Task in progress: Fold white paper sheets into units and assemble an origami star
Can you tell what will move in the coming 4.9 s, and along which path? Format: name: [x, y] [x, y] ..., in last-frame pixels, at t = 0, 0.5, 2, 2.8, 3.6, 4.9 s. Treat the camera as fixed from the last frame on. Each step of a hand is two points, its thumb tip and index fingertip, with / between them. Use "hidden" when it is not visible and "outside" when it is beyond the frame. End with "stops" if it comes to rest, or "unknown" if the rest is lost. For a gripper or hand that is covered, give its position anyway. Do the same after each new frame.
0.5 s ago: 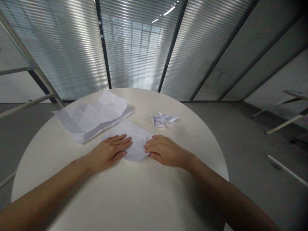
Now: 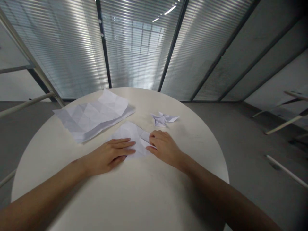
left hand: [123, 157]/[137, 151] [131, 164]/[141, 159] [113, 164]/[134, 154] [129, 150]/[130, 146] [133, 153]/[129, 145] [128, 145]/[129, 128]
right hand: [148, 148]/[151, 145] [146, 151]/[147, 153] [139, 158]/[142, 144] [139, 159]/[144, 149] [141, 146]/[139, 142] [142, 142]/[141, 125]

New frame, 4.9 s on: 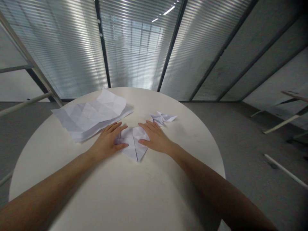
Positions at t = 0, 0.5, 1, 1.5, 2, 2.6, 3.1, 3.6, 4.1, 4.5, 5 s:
white origami paper sheet: [135, 142] [135, 143] [134, 143] [134, 143] [135, 142] [136, 149] [137, 151] [133, 136] [134, 138] [134, 137] [136, 136]
left hand: [126, 144]/[127, 127] [127, 144]/[127, 127] [125, 146]/[124, 148] [126, 148]/[123, 149] [121, 143]/[118, 141] [124, 150]/[125, 132] [125, 149]/[124, 123] [114, 134]/[119, 134] [122, 147]/[123, 149] [122, 140]/[117, 143] [124, 146]/[134, 145]
right hand: [140, 141]/[139, 124] [143, 140]/[139, 131] [146, 146]/[141, 144] [144, 146]/[135, 141] [147, 142]/[153, 141] [147, 152]/[144, 133] [146, 151]/[149, 148] [152, 135]/[146, 140] [145, 150]/[148, 150] [145, 140]/[148, 139] [145, 147]/[139, 145]

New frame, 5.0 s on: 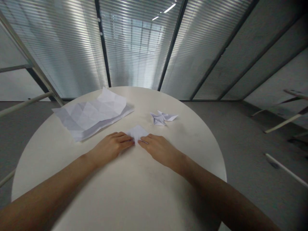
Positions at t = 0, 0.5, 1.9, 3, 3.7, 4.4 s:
white origami paper sheet: [137, 135] [139, 136] [134, 135] [143, 134] [138, 143] [139, 146]
left hand: [125, 145]/[135, 144] [128, 147]/[132, 143] [139, 138]/[131, 141] [128, 135]/[125, 142] [123, 139]/[136, 134] [129, 149]/[135, 142]
right hand: [146, 147]/[140, 145] [158, 147]/[154, 149] [129, 151]/[135, 129] [150, 134]/[148, 128] [150, 140]/[142, 134] [152, 154]/[144, 148]

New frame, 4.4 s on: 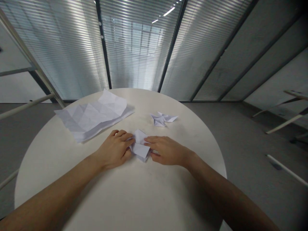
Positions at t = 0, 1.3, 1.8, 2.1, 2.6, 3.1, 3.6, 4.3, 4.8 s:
white origami paper sheet: [140, 146] [142, 148] [143, 148] [141, 148] [141, 147] [141, 147] [141, 138] [139, 141] [139, 142]
left hand: [130, 150]/[136, 143] [137, 169]/[146, 158] [137, 155]/[141, 153] [132, 140]/[137, 138] [131, 141]/[136, 140] [132, 142]/[134, 135] [128, 134]/[131, 133] [129, 144]/[133, 142] [131, 144]/[137, 139]
right hand: [152, 154]/[145, 149] [152, 151]/[146, 144] [153, 147]/[151, 147] [151, 142]/[153, 145] [148, 141]/[148, 133] [149, 145]/[147, 136] [153, 132]/[151, 134] [147, 143]/[146, 144] [143, 137]/[142, 132]

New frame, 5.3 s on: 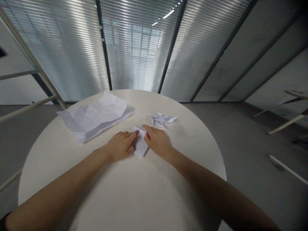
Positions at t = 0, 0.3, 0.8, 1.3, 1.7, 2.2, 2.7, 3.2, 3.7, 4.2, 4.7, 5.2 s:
white origami paper sheet: [140, 142] [139, 142] [139, 143] [138, 141] [138, 141] [138, 148] [140, 146] [138, 139] [140, 134] [137, 137] [137, 134] [135, 136]
left hand: [131, 146]/[139, 136] [131, 144]/[134, 141] [132, 147]/[137, 136] [130, 143]/[132, 132] [127, 138]/[127, 138] [125, 144]/[124, 146] [138, 153]/[133, 138] [136, 146]/[135, 125] [143, 153]/[136, 139] [139, 148]/[133, 137] [131, 145]/[134, 127] [128, 140]/[134, 128]
right hand: [147, 134]/[142, 127] [143, 137]/[143, 137] [147, 140]/[145, 137] [148, 138]/[146, 133] [150, 139]/[149, 138] [151, 146]/[146, 147] [143, 154]/[141, 136] [142, 143]/[146, 142] [139, 138]/[141, 133] [134, 148]/[139, 133] [137, 140]/[140, 132] [133, 144]/[137, 138]

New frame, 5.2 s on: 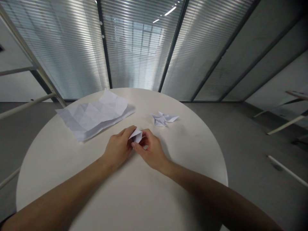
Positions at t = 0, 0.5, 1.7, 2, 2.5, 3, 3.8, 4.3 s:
white origami paper sheet: [136, 136] [135, 145] [137, 145] [136, 145] [137, 146] [137, 145] [138, 136] [138, 142]
left hand: [129, 140]/[135, 128] [129, 141]/[135, 137] [126, 148]/[138, 143] [131, 146]/[129, 147] [131, 140]/[130, 137] [131, 140]/[131, 135] [131, 138]/[131, 137] [133, 146]/[133, 148]
right hand: [134, 144]/[138, 138] [145, 141]/[140, 140] [146, 148]/[140, 145] [143, 146]/[143, 146] [142, 140]/[143, 136] [144, 143]/[140, 136] [147, 136]/[147, 137] [147, 143]/[144, 144]

